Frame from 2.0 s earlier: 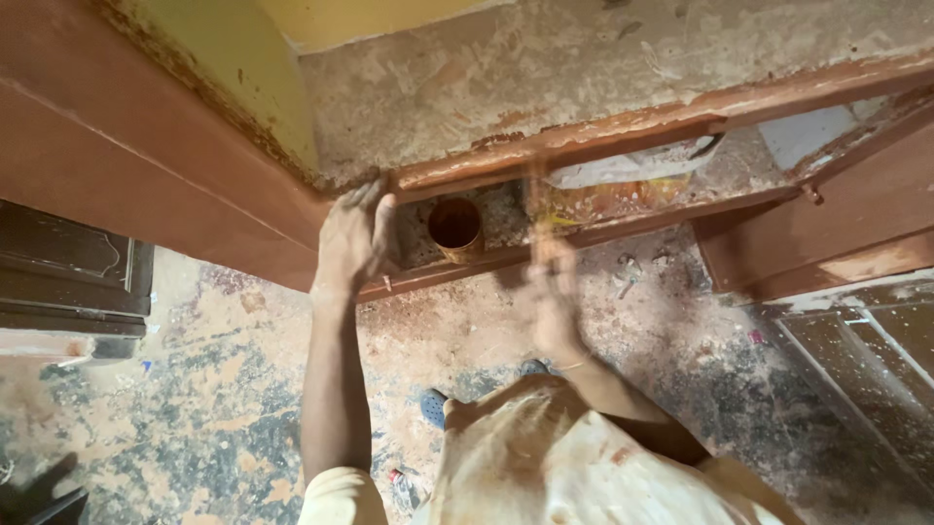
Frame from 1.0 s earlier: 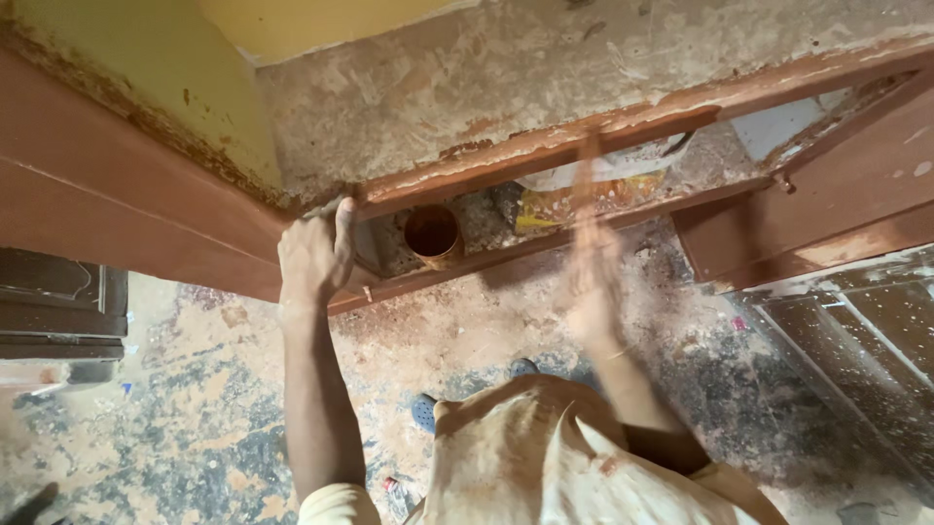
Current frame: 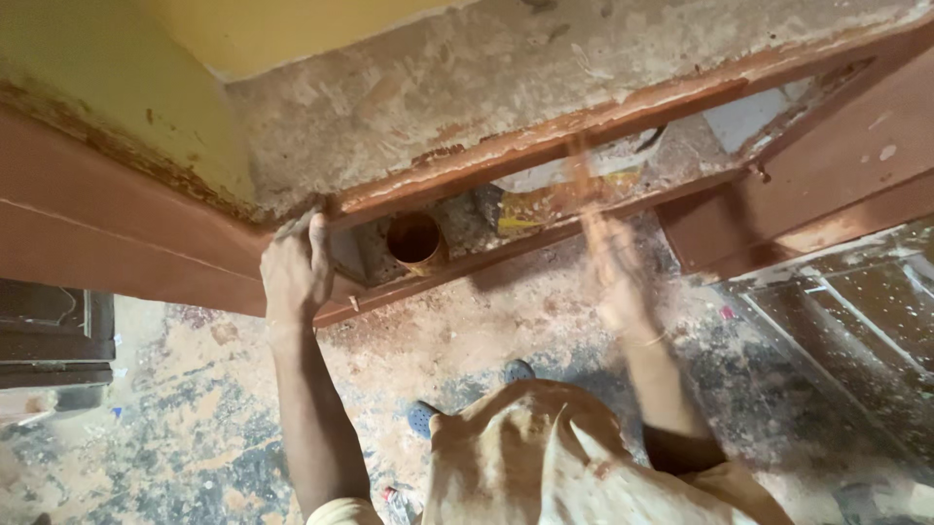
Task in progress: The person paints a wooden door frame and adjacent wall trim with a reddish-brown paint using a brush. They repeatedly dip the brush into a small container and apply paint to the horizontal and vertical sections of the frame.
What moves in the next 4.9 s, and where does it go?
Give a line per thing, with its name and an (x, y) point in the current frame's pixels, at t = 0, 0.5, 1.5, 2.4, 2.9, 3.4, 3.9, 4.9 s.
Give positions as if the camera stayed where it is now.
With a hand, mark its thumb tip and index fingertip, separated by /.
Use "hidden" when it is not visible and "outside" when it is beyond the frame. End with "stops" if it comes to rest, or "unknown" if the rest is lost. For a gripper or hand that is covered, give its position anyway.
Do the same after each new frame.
wide paintbrush with wooden handle: (587, 197) (735, 172) (425, 253) (425, 246) (387, 265) (606, 214) (425, 248) (486, 229)
left hand: (319, 215)/(318, 207) (323, 217)/(322, 203) (311, 179)/(293, 239) (321, 217)/(295, 245) (328, 235)/(309, 209) (331, 235)/(316, 211) (352, 236)/(318, 200) (348, 247)/(311, 208)
right hand: (605, 239)/(595, 231) (727, 215)/(725, 200) (449, 304)/(440, 278) (450, 290)/(436, 276) (413, 305)/(404, 289) (606, 246)/(598, 235) (471, 285)/(455, 264) (509, 268)/(498, 260)

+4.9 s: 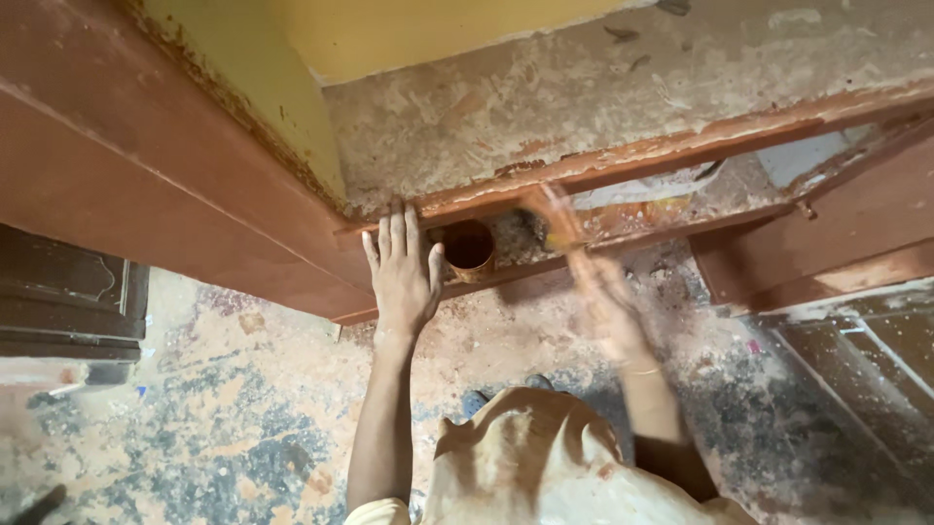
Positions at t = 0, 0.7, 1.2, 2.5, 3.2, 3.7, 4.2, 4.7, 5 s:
wide paintbrush with wooden handle: (569, 238) (502, 255) (914, 157) (783, 174) (802, 161) outside (709, 209) outside (886, 138)
left hand: (439, 246)/(408, 207) (428, 242)/(403, 208) (553, 202)/(523, 169) (620, 164)/(598, 147) (623, 165)/(597, 148) (620, 172)/(589, 148) stops
right hand: (590, 276)/(578, 268) (545, 298)/(535, 280) (892, 193)/(879, 193) (827, 209)/(813, 207) (818, 210)/(807, 199) outside (756, 236)/(739, 225) outside (894, 180)/(887, 177)

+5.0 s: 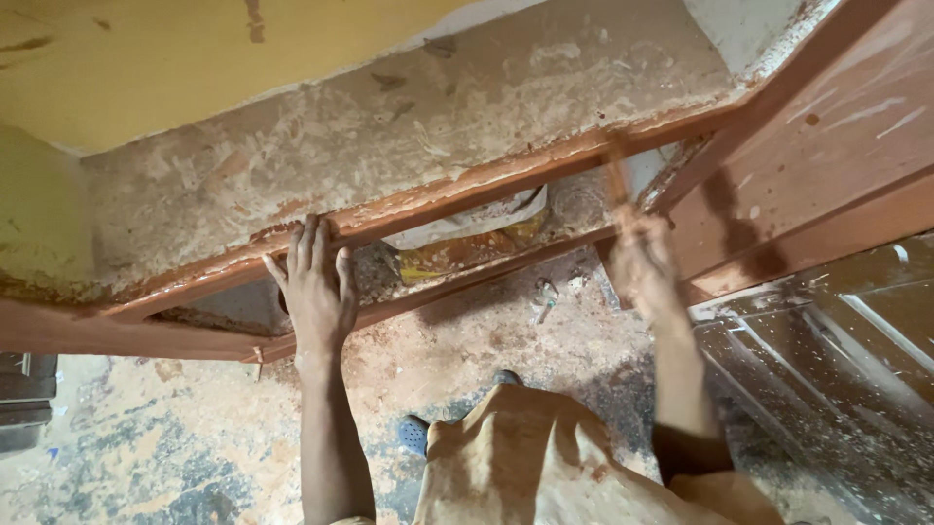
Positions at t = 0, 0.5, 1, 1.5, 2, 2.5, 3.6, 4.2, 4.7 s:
wide paintbrush with wooden handle: (620, 193) (746, 170) (473, 255) (696, 192) (448, 269) (767, 162) (651, 205) (488, 243) (446, 263)
left hand: (341, 249)/(321, 219) (338, 249)/(317, 218) (339, 248)/(319, 219) (339, 250)/(317, 218) (345, 249)/(324, 217) (346, 252)/(324, 218) (341, 256)/(316, 225) (271, 283)/(249, 245) (200, 289)/(190, 266)
right hand: (630, 233)/(625, 231) (736, 208)/(740, 196) (503, 296)/(494, 283) (680, 227)/(674, 223) (490, 301)/(481, 290) (758, 192)/(757, 196) (648, 241)/(639, 237) (512, 283)/(499, 276) (455, 311)/(450, 310)

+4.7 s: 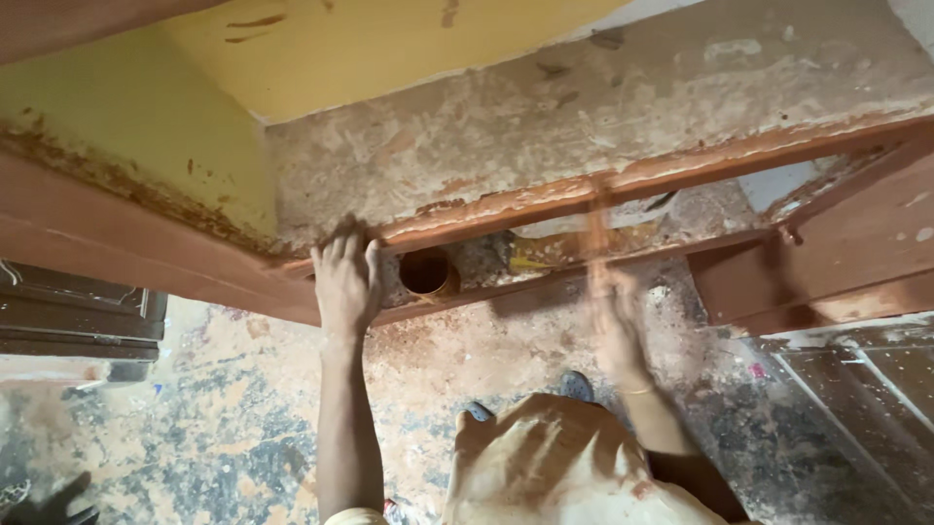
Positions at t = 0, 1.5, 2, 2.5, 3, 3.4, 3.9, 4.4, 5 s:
wide paintbrush with wooden handle: (598, 241) (604, 252) (420, 292) (605, 267) (371, 322) (562, 290) (399, 288) (606, 241) (584, 233)
left hand: (371, 242)/(358, 222) (341, 256)/(331, 230) (347, 255)/(337, 229) (348, 260)/(337, 233) (298, 267)/(290, 238) (312, 276)/(302, 248) (307, 264)/(307, 246) (308, 256)/(310, 240) (306, 257)/(304, 239)
right hand: (604, 289)/(597, 288) (610, 293)/(602, 284) (452, 333)/(446, 317) (594, 305)/(592, 295) (378, 347)/(375, 337) (548, 326)/(546, 317) (424, 327)/(415, 317) (603, 280)/(597, 276) (603, 279)/(593, 271)

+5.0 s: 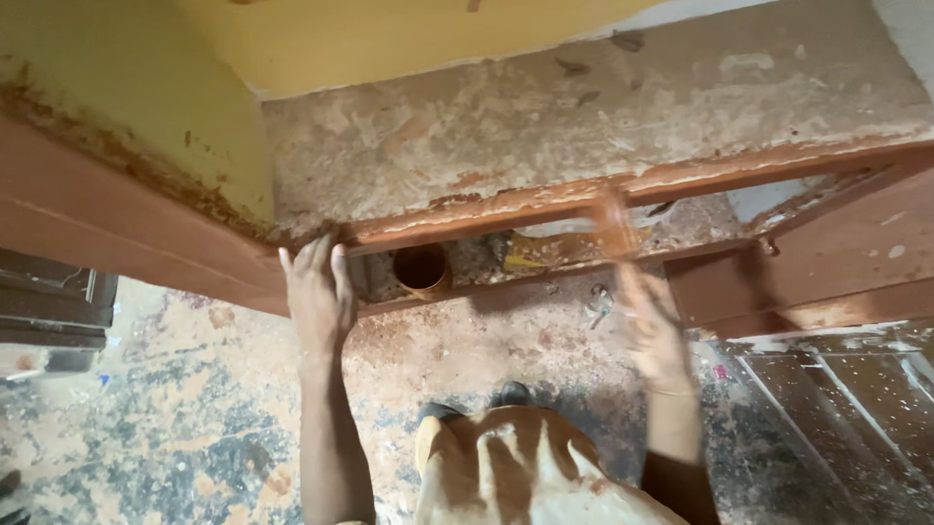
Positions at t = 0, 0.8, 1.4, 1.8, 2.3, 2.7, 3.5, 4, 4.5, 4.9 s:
wide paintbrush with wooden handle: (620, 241) (321, 308) (184, 355) (258, 314) (274, 321) (238, 276) (284, 323) (151, 246) (298, 342) (134, 266)
left hand: (336, 247)/(332, 228) (175, 339)/(167, 303) (132, 337)/(148, 302) (173, 327)/(205, 288) (173, 331)/(205, 293) (176, 329)/(214, 288) (194, 328)/(230, 292) (196, 327)/(231, 293) (179, 321)/(213, 286) (189, 321)/(225, 286)
right hand: (637, 289)/(626, 279) (328, 347)/(333, 324) (212, 405)/(206, 383) (270, 366)/(269, 346) (291, 375)/(291, 350) (256, 352)/(251, 328) (299, 378)/(297, 348) (202, 347)/(196, 315) (303, 373)/(309, 359) (176, 373)/(159, 332)

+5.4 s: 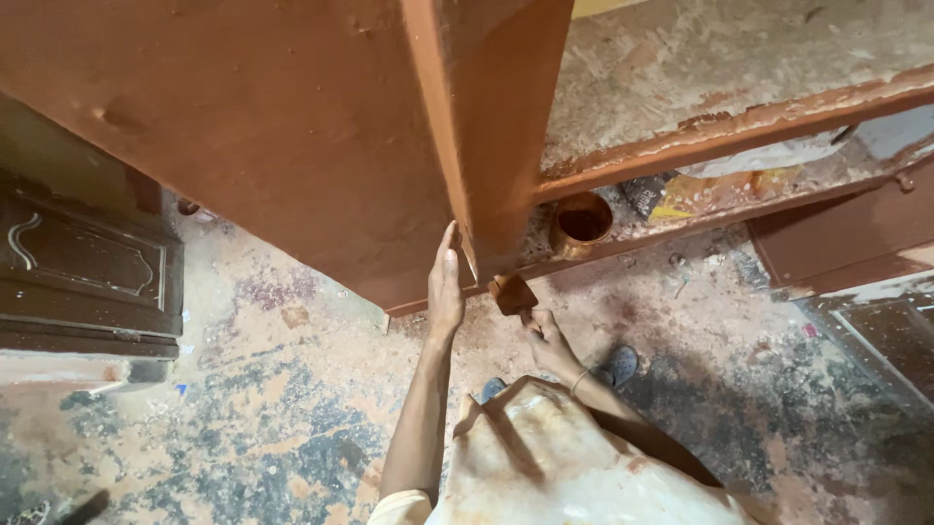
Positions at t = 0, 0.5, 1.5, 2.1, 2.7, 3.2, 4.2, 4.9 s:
wide paintbrush with wooden handle: (515, 299) (476, 304) (529, 278) (493, 165) (505, 230) (497, 231) (496, 245) (502, 176)
left hand: (448, 252)/(450, 226) (509, 339)/(514, 325) (545, 319)/(545, 301) (504, 216)/(510, 206) (514, 269)/(511, 249) (506, 262)/(506, 250) (505, 278)/(502, 259) (512, 265)/(495, 222)
right hand: (523, 321)/(524, 307) (511, 349)/(504, 318) (617, 159)/(604, 118) (618, 158)/(602, 122) stops

